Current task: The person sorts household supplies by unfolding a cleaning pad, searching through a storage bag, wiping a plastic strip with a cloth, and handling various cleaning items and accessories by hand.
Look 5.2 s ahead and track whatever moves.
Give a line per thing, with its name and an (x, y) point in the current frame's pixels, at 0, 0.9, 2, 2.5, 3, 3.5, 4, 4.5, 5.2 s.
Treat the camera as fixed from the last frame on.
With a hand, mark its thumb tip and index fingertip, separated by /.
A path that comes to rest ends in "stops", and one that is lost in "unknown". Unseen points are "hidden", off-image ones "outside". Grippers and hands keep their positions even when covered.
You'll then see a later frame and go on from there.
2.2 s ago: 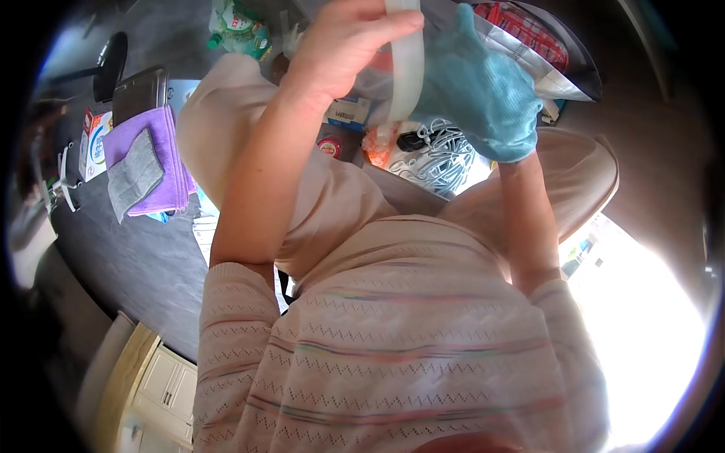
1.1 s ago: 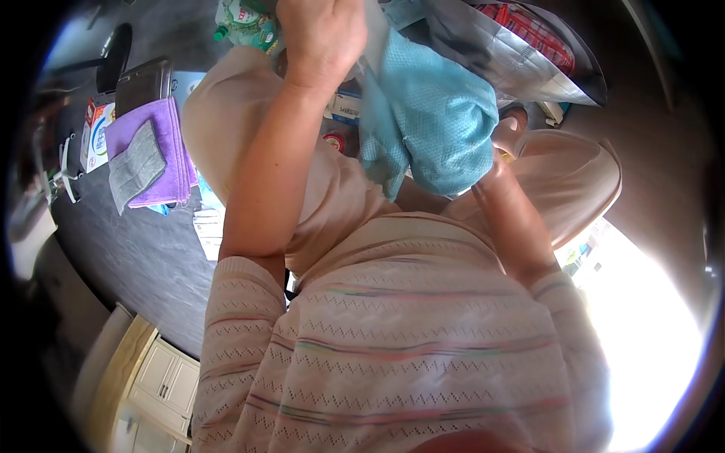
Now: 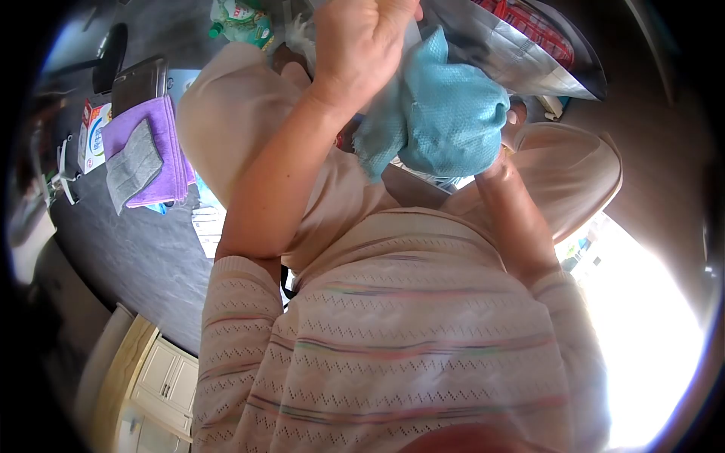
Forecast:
translucent white plastic strip: (397, 51) (398, 68) (431, 62) (435, 54) (442, 66) (428, 58) (427, 64) (395, 23) (418, 59)
teal cleaning cloth: (447, 113) (457, 88) (492, 139) (481, 138) (476, 137) (457, 138) (480, 119) (485, 113) (467, 124)
left hand: outside/(410, 16) outside/(417, 20) (437, 56)/(437, 51) (443, 66)/(460, 33) (449, 67)/(450, 49) (423, 4)/outside (457, 48)/(439, 52) (451, 55)/(438, 52) (428, 15)/(429, 26)
right hand: (412, 110)/(399, 80) (433, 67)/(444, 37) (496, 102)/(510, 94) (447, 132)/(457, 105) (451, 129)/(453, 101) (437, 145)/(442, 121) (458, 109)/(459, 90) (465, 91)/(485, 76) (440, 125)/(445, 95)

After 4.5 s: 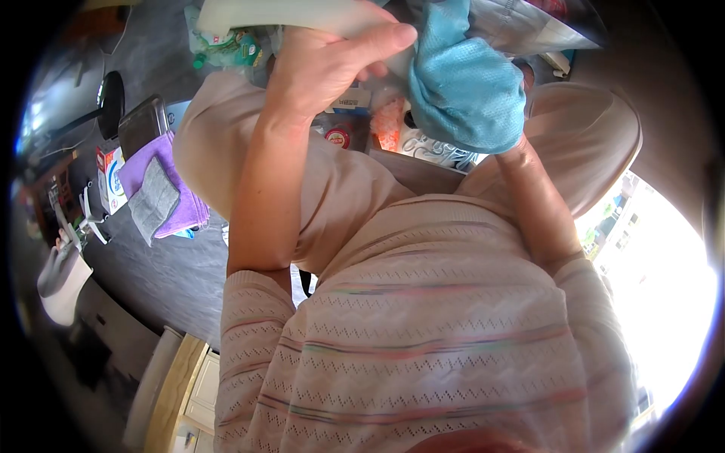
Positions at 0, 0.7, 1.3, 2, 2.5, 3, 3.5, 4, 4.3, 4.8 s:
translucent white plastic strip: (340, 16) (378, 45) (370, 54) (387, 76) (398, 54) (384, 41) (386, 44) (396, 41) (385, 45) (415, 25)
teal cleaning cloth: (467, 85) (457, 100) (436, 100) (463, 116) (435, 92) (423, 102) (429, 109) (441, 93) (455, 91) (449, 95)
left hand: (405, 32)/(394, 32) outside/(368, 9) outside outside/(376, 3) (415, 8)/(412, 17) outside/(378, 5) outside (403, 13)/(408, 23) outside (437, 29)/(430, 42)
right hand: (440, 65)/(456, 44) (428, 107)/(425, 75) (414, 124)/(403, 95) (437, 113)/(425, 81) (423, 91)/(408, 64) (410, 112)/(401, 90) (421, 127)/(414, 106) (432, 108)/(433, 89) (444, 109)/(440, 85) (436, 74)/(424, 67)

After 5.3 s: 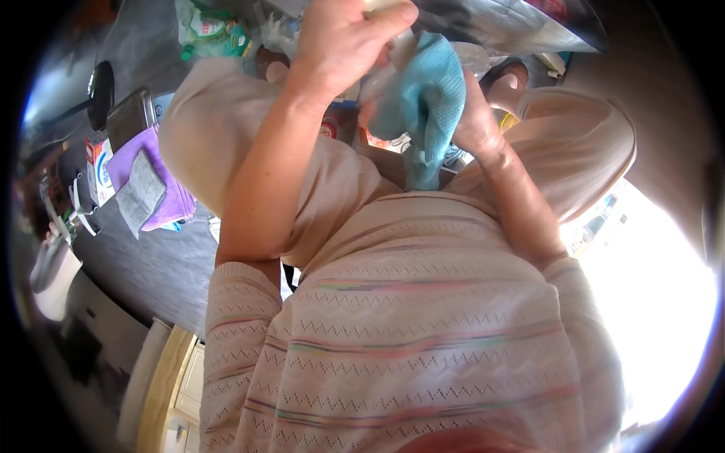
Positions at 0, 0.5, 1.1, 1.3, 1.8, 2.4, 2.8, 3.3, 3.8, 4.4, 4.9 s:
translucent white plastic strip: (398, 40) (386, 42) (397, 16) (395, 17) (398, 52) (395, 33) (392, 44) (390, 52) (388, 61) (387, 72) (366, 64)
teal cleaning cloth: (428, 100) (424, 122) (439, 88) (433, 94) (428, 104) (419, 98) (403, 116) (403, 125) (426, 108) (419, 138) (470, 103)
left hand: (411, 8)/(416, 17) outside (425, 23)/(431, 28) (427, 17)/(434, 23) outside (418, 19)/(413, 33) outside/(392, 11) outside (437, 19)/(441, 24) outside outside
right hand: (410, 97)/(401, 81) (414, 117)/(401, 105) (423, 78)/(415, 64) (418, 99)/(415, 78) (415, 108)/(412, 95) (405, 93)/(403, 73) (396, 117)/(388, 97) (401, 129)/(391, 109) (410, 95)/(409, 79) (398, 149)/(386, 131) (491, 87)/(456, 57)

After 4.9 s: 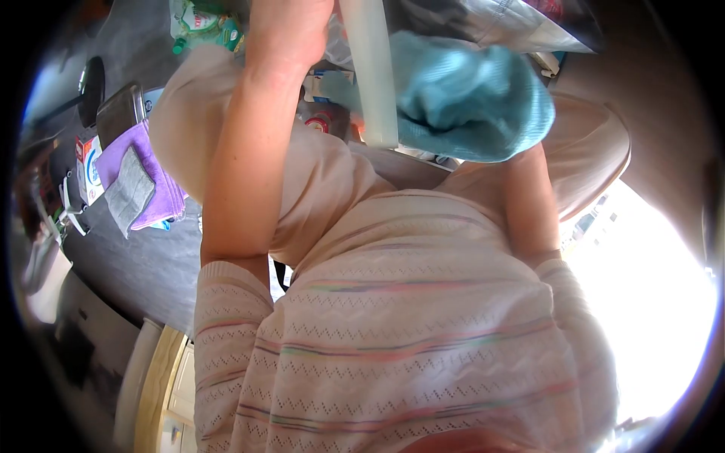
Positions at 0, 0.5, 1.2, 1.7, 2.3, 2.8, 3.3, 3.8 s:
translucent white plastic strip: (369, 57) (403, 63) (391, 47) (384, 51) (425, 22) (462, 13) outside hidden
teal cleaning cloth: (470, 100) (459, 82) (424, 115) (419, 122) (480, 105) (501, 94) (504, 56) (447, 1)
left hand: outside outside outside outside outside (436, 10)/outside outside outside
right hand: (493, 85)/(457, 53) (421, 89)/(416, 65) (395, 121)/(380, 85) (401, 145)/(383, 108) (439, 102)/(444, 86) (467, 74)/(477, 52) (479, 27)/(486, 11) outside

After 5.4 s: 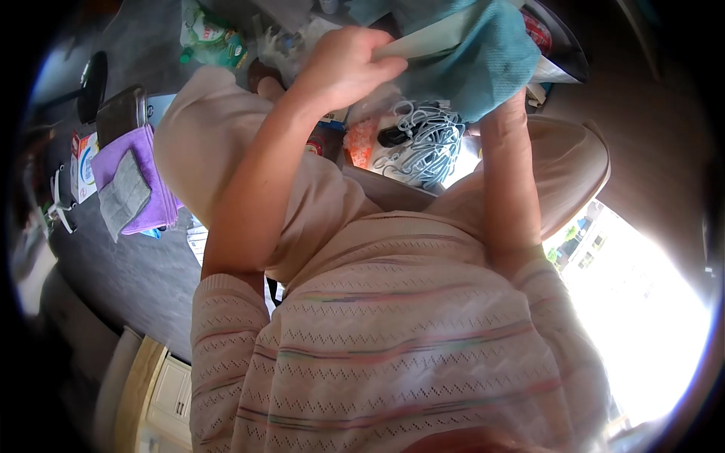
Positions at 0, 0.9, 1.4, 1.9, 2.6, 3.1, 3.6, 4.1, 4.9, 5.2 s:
translucent white plastic strip: (431, 40) (444, 23) (432, 28) hidden hidden (425, 30) (474, 68) (101, 198) (133, 181) (134, 184)
teal cleaning cloth: (487, 62) (505, 60) (508, 58) (361, 23) outside (457, 8) (523, 39) (491, 74) (438, 98) (433, 91)
left hand: (402, 66)/(392, 56) (366, 50)/(385, 29) (370, 52)/(397, 40) (390, 10)/(386, 7) (296, 30)/(300, 13) (381, 113)/(398, 96) (385, 142)/(418, 125) (42, 218)/(35, 186) (113, 186)/(113, 182) (116, 199)/(117, 199)
right hand: (470, 16)/(472, 8) (481, 16)/outside (485, 27)/(491, 14) (278, 70)/(273, 58) outside outside (508, 11)/outside (464, 44)/(453, 28) (401, 73)/(384, 72) (391, 71)/(368, 69)

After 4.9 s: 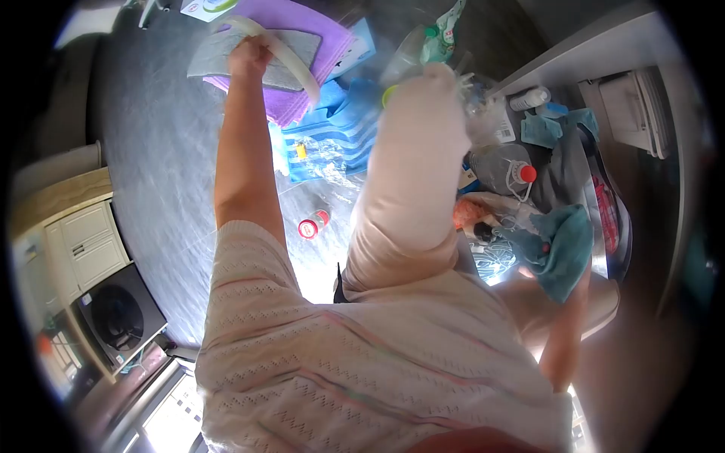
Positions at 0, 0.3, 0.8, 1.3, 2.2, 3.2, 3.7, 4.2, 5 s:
translucent white plastic strip: (283, 53) (286, 57) (306, 78) (306, 78) (306, 78) hidden hidden hidden hidden
teal cleaning cloth: (555, 247) (561, 243) (562, 259) (558, 258) (514, 254) (481, 236) (481, 236) (481, 236) (475, 227)
gray storage bag with silver lining: (583, 187) (583, 187) (583, 187) (583, 187) (583, 187) (604, 227) (584, 224) (571, 223) hidden
left hand: (261, 34)/(263, 30) (254, 47)/(250, 47) (333, 155)/(334, 164) (319, 230)/(307, 215) (333, 240)/(326, 223) (606, 218)/(609, 211) (600, 177)/(605, 166) (619, 174)/(617, 163) (480, 252)/(483, 250)
right hand: (581, 236)/(564, 219) (585, 236)/(568, 216) (587, 249)/(575, 228) (581, 251)/(569, 232) (511, 257)/(519, 238) (602, 258)/(604, 246) (581, 270)/(582, 255) (582, 261)/(585, 251) (600, 266)/(602, 256)

